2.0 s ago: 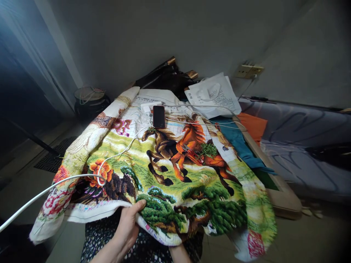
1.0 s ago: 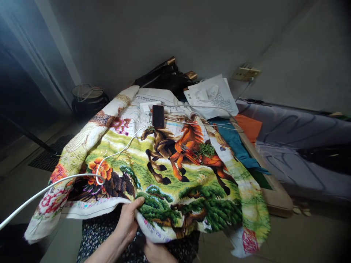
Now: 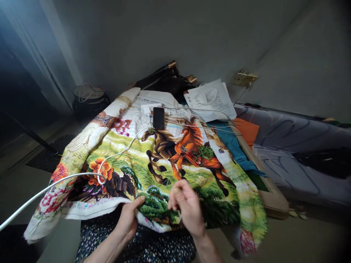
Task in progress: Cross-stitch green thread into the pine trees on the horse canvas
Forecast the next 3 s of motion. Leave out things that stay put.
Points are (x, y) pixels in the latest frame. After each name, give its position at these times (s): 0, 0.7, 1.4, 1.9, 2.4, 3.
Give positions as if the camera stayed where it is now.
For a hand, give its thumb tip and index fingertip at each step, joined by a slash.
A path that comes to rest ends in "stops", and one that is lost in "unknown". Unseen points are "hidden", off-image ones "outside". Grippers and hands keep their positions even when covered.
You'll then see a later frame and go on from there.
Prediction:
needle with green thread: (172, 191) (150, 196) (146, 202) (146, 201) (147, 197) (220, 176)
right hand: (175, 188)/(173, 192) (155, 200)/(147, 199) (147, 201)/(147, 208) (147, 200)/(145, 207) (147, 196)/(149, 196) (217, 176)/(215, 184)

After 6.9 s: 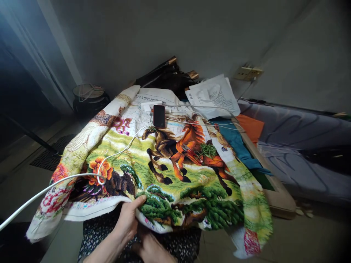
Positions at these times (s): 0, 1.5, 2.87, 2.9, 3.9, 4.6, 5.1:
needle with green thread: hidden (150, 194) (148, 190) (148, 190) (148, 191) (147, 191) (142, 193)
left hand: (147, 195)/(146, 193) (147, 196)/(147, 195) (148, 194)/(145, 183) (148, 194)/(145, 183) (147, 194)/(147, 188) (148, 195)/(148, 191) (143, 197)/(144, 198)
right hand: (132, 241)/(127, 233) (154, 196)/(149, 198) (149, 188)/(148, 191) (149, 188)/(148, 191) (153, 187)/(149, 193) (150, 189)/(149, 193) (145, 205)/(145, 209)

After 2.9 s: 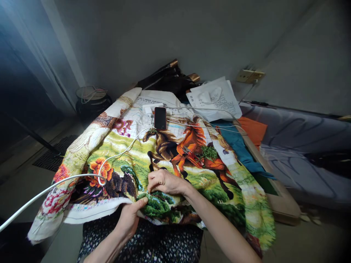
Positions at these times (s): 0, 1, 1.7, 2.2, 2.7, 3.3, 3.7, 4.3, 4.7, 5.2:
needle with green thread: (148, 192) (148, 193) (147, 193) (142, 195) (167, 187) (150, 197) stops
left hand: (148, 197)/(145, 185) (147, 197)/(147, 190) (148, 197)/(148, 193) (143, 199)/(144, 201) (146, 197)/(148, 196) stops
right hand: (149, 191)/(148, 194) (153, 189)/(149, 195) (150, 191)/(149, 195) (144, 207)/(145, 211) (168, 187)/(168, 192) (156, 199)/(150, 202) (156, 200)/(154, 206) (155, 199)/(154, 206) (154, 199)/(153, 205) (155, 199)/(152, 204)

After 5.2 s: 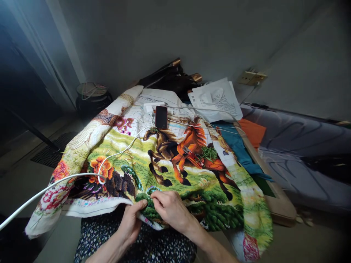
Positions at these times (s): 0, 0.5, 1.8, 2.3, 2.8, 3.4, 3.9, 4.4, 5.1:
left hand: (147, 200)/(146, 195) (147, 200)/(146, 198) (147, 198)/(146, 188) (147, 198)/(147, 188) (148, 199)/(148, 191) (148, 198)/(149, 196) stops
right hand: (155, 198)/(151, 202) (155, 201)/(151, 205) (153, 190)/(150, 196) (152, 191)/(149, 196) (153, 191)/(150, 197) (150, 191)/(149, 196) (154, 189)/(149, 196) (154, 189)/(148, 196) (152, 193)/(148, 196)

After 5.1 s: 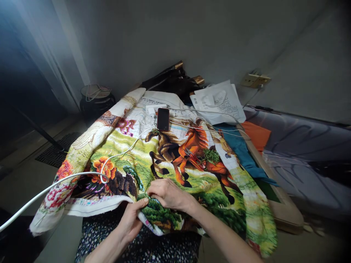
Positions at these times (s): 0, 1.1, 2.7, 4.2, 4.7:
needle with green thread: (148, 194) (188, 176) (151, 198) hidden (151, 199)
right hand: (153, 194)/(149, 197) (189, 174)/(186, 179) (155, 198)/(148, 201) unknown

